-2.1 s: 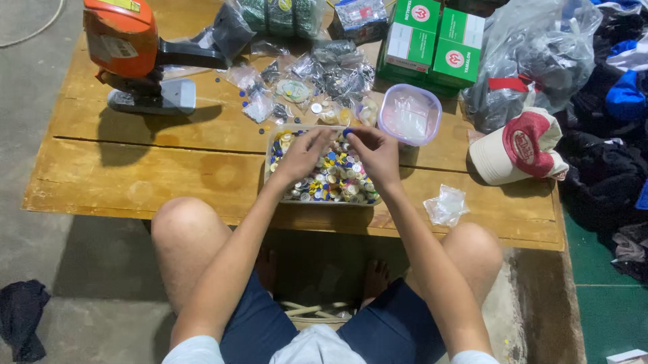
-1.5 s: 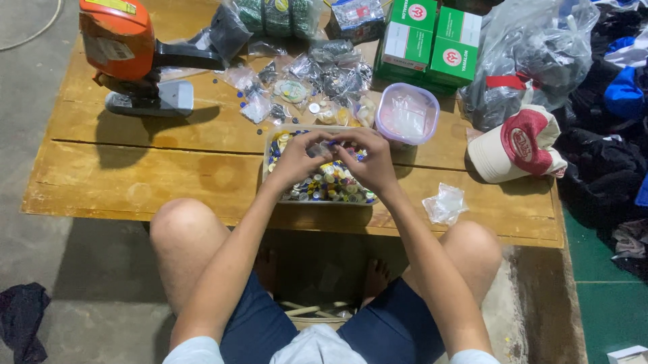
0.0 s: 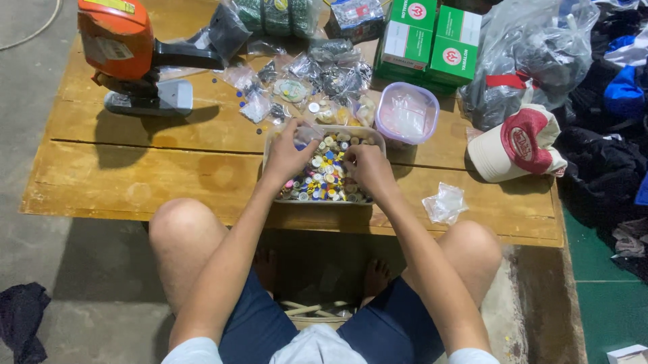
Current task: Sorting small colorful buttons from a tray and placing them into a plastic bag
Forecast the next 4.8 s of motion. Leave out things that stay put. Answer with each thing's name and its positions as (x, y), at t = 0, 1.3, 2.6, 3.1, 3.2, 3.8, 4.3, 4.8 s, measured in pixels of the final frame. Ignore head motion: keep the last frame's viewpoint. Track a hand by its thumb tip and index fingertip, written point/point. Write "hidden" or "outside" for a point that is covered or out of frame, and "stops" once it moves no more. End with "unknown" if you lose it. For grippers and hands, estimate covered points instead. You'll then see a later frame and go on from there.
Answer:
small clear plastic bag: (307, 135) (320, 147) (320, 149) (325, 149) (326, 149) (308, 164) (314, 155) (304, 144)
left hand: (322, 144)/(310, 127) (332, 163)/(327, 137) (330, 162)/(328, 133) (334, 160)/(330, 135) (335, 161)/(330, 136) (323, 170)/(312, 176) (331, 161)/(320, 162) (320, 149)/(306, 151)
right hand: (350, 164)/(346, 160) (331, 155)/(332, 147) (333, 146)/(334, 135) (337, 149)/(334, 130) (339, 147)/(333, 128) (336, 181)/(338, 184) (333, 171)/(336, 169) (331, 173)/(330, 165)

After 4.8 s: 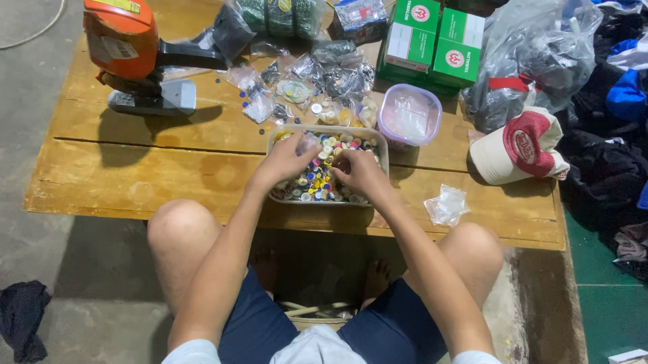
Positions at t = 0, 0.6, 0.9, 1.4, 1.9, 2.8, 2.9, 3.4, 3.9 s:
small clear plastic bag: (307, 145) (303, 143) (306, 149) (307, 152) (310, 156) (302, 141) (299, 139) (303, 146) (315, 163)
left hand: (323, 150)/(309, 152) (306, 156)/(307, 142) (305, 165)/(306, 148) (308, 167)/(308, 149) (311, 162)/(314, 154) (325, 150)/(319, 141) (322, 147)/(317, 137) (314, 155)/(309, 144) (313, 169)/(319, 158)
right hand: (333, 174)/(332, 166) (320, 176)/(311, 168) (323, 177)/(313, 165) (328, 163)/(326, 155) (323, 166)/(324, 159) (331, 148)/(333, 142) (335, 149)/(338, 145) (327, 167)/(328, 163) (325, 174)/(327, 169)

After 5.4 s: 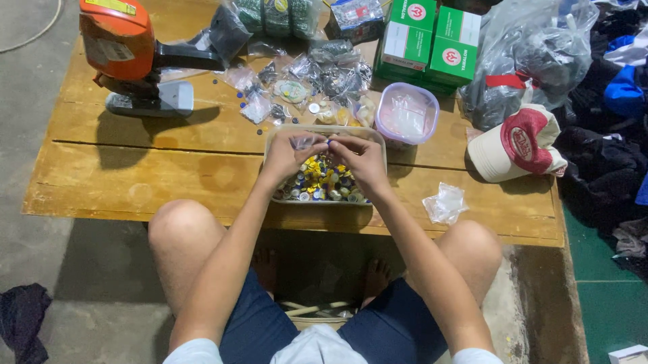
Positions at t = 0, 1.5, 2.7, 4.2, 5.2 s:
small clear plastic bag: (303, 143) (320, 153) (302, 141) (308, 160) (314, 158)
left hand: (327, 145)/(326, 138) (330, 168)/(322, 153) (319, 138)/(312, 140) (309, 168)/(314, 159) (317, 164)/(319, 157)
right hand: (331, 143)/(331, 135) (335, 151)/(329, 138) (340, 173)/(336, 169) (344, 184)/(341, 179) (346, 163)/(343, 157)

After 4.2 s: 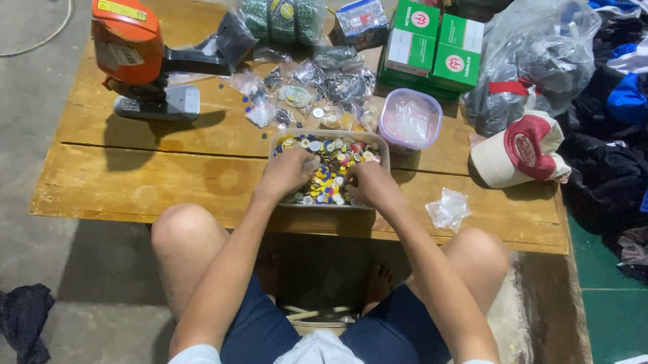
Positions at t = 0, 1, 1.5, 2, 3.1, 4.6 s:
small clear plastic bag: (312, 164) (318, 162) (323, 168) (318, 164) (308, 156) (309, 147)
left hand: (313, 172)/(317, 164) (321, 168)/(323, 162) (326, 176)/(331, 166) (321, 171)/(323, 164) (319, 160)/(320, 154) (325, 153)/(326, 144)
right hand: (348, 188)/(345, 183) (350, 167)/(346, 162) (337, 174)/(336, 167) (334, 175)/(334, 168) (334, 180)/(328, 171) (335, 161)/(331, 154)

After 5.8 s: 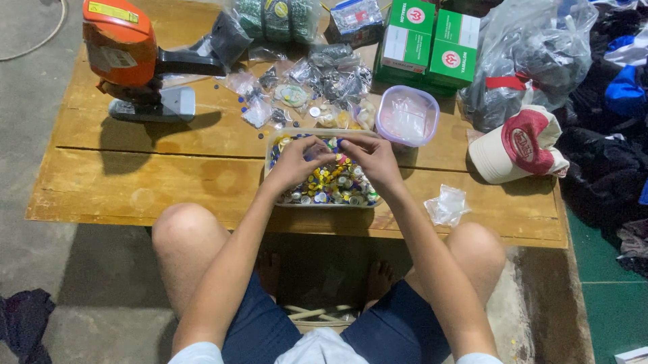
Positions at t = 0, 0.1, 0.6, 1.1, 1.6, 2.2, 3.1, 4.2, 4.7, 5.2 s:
small clear plastic bag: (316, 152) (318, 153) (321, 160) (321, 160) (320, 151) (317, 168) (319, 166) (303, 146) (308, 157) (302, 146)
left hand: (334, 156)/(330, 150) (335, 163)/(331, 154) (332, 172)/(335, 153) (333, 174)/(335, 154) (332, 159)/(331, 149) (334, 183)/(325, 176) (332, 177)/(331, 170) (321, 157)/(311, 148) (313, 162)/(309, 163) (305, 141)/(311, 142)
right hand: (339, 143)/(339, 134) (335, 147)/(337, 136) (327, 161)/(327, 151) (328, 163)/(328, 156) (331, 154)/(334, 148) (356, 165)/(351, 151) (340, 171)/(338, 165) (348, 145)/(345, 140) (347, 168)/(343, 162) (342, 157)/(336, 150)

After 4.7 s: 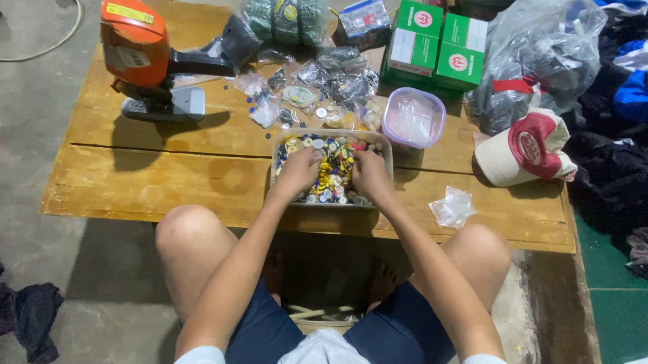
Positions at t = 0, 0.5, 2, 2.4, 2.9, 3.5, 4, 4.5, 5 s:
small clear plastic bag: (315, 156) (310, 144) (330, 165) (330, 162) (333, 165) (331, 161) (327, 155) (323, 151) (328, 153)
left hand: (320, 161)/(316, 162) (312, 140)/(318, 141) (330, 172)/(337, 163) (335, 163)/(340, 158) (337, 168)/(340, 161) (336, 165)/(338, 156) (337, 157)/(338, 149) (336, 149)/(340, 142) (337, 152)/(344, 141)
right hand: (354, 168)/(350, 161) (349, 156)/(343, 149) (351, 171)/(351, 168) (352, 171)/(354, 165) (351, 170)/(346, 164) (339, 169)/(338, 159) (338, 163)/(336, 152) (344, 153)/(345, 143) (342, 150)/(343, 143)

